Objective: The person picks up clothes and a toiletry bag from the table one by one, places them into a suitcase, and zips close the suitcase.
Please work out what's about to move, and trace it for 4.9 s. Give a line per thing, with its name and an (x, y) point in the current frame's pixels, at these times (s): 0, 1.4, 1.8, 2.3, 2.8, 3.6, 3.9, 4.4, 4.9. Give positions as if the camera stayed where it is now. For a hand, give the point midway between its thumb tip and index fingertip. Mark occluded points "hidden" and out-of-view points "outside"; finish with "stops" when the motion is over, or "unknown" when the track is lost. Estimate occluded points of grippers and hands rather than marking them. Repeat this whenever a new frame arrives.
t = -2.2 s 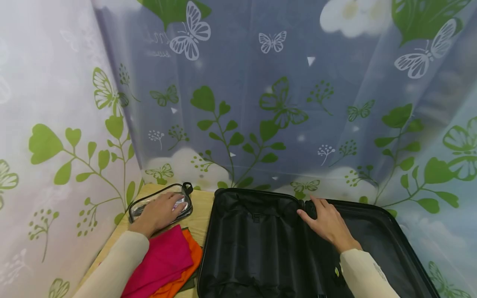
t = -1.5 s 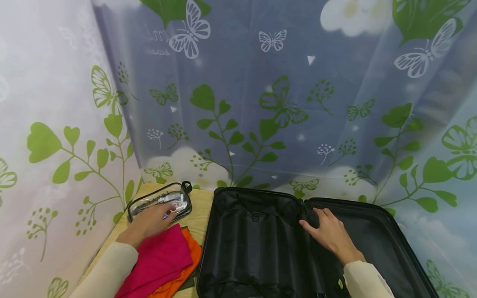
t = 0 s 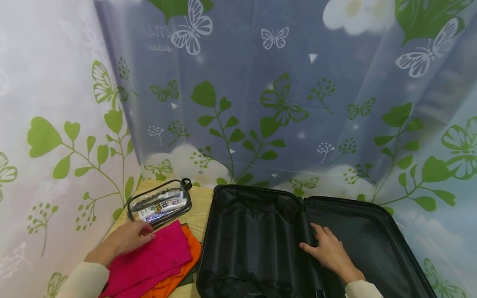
folded pink garment: (148, 260) (144, 261) (142, 262) (145, 251) (162, 225) (212, 219) (228, 221) (245, 232) (246, 237)
left hand: (159, 230) (153, 237) (151, 237) (153, 223) (164, 201) (208, 195) (223, 199) (239, 210) (242, 217)

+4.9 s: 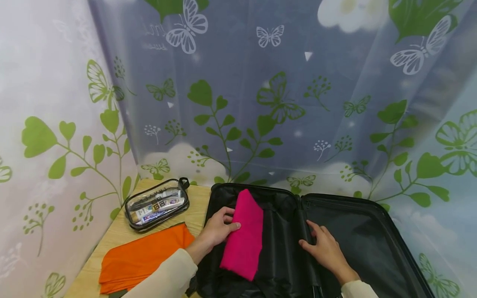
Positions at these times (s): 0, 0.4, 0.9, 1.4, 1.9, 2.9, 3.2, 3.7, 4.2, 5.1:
folded pink garment: (244, 235) (236, 238) (232, 238) stops
folded orange garment: (145, 257) (145, 257) (145, 257) (145, 257) (145, 257) (145, 257) (145, 257) (145, 257) (150, 263) (142, 266)
left hand: (239, 215) (234, 216) (223, 214) (218, 213) (198, 215) (171, 227) (167, 230) (162, 232) stops

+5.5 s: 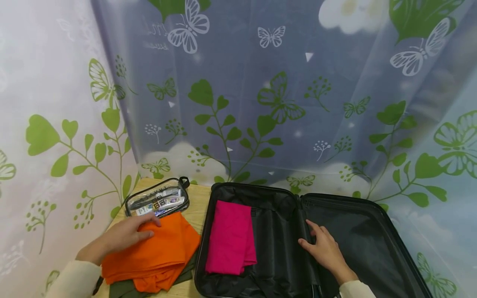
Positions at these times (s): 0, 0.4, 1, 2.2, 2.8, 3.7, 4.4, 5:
folded orange garment: (154, 252) (155, 232) (172, 215) (245, 225) (251, 229) (236, 235) stops
left hand: (163, 226) (167, 207) (178, 187) (245, 197) (251, 204) (221, 206) (221, 212) (214, 209)

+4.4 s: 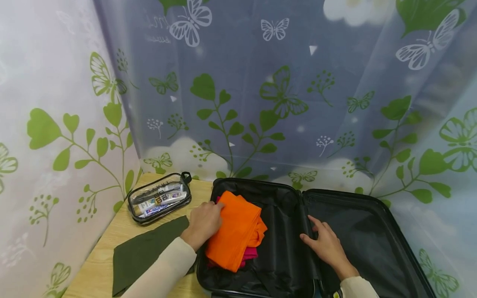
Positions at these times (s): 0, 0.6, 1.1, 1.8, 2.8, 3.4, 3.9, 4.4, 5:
folded dark green garment: (147, 251) (147, 251) (147, 251) (147, 251) (155, 256) (152, 257) (157, 241) (168, 222) (184, 210)
left hand: (223, 208) (216, 205) (192, 211) (170, 223) (160, 235) (160, 233) (167, 216) (172, 198) (185, 184)

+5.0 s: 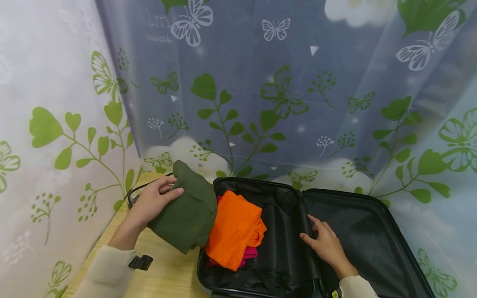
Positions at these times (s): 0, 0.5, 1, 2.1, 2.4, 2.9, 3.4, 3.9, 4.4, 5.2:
folded dark green garment: (186, 209) (214, 212) (239, 221) (239, 229) (236, 232) stops
left hand: (185, 183) (214, 186) (240, 195) (235, 200) (226, 212) (219, 223) (225, 221) (229, 230) (226, 225) (187, 205)

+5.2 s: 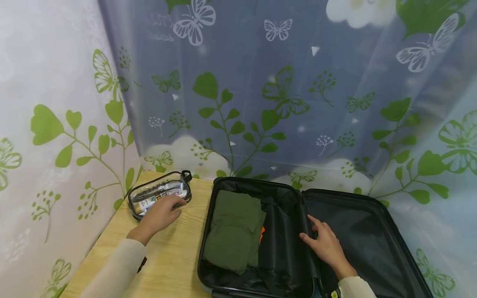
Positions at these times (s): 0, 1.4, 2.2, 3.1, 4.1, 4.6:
clear toiletry bag with black trim: (160, 195) (160, 198) (168, 208) (170, 211) (171, 215) (173, 216)
left hand: (188, 205) (159, 211) (173, 225) (156, 201) (158, 204) (162, 206)

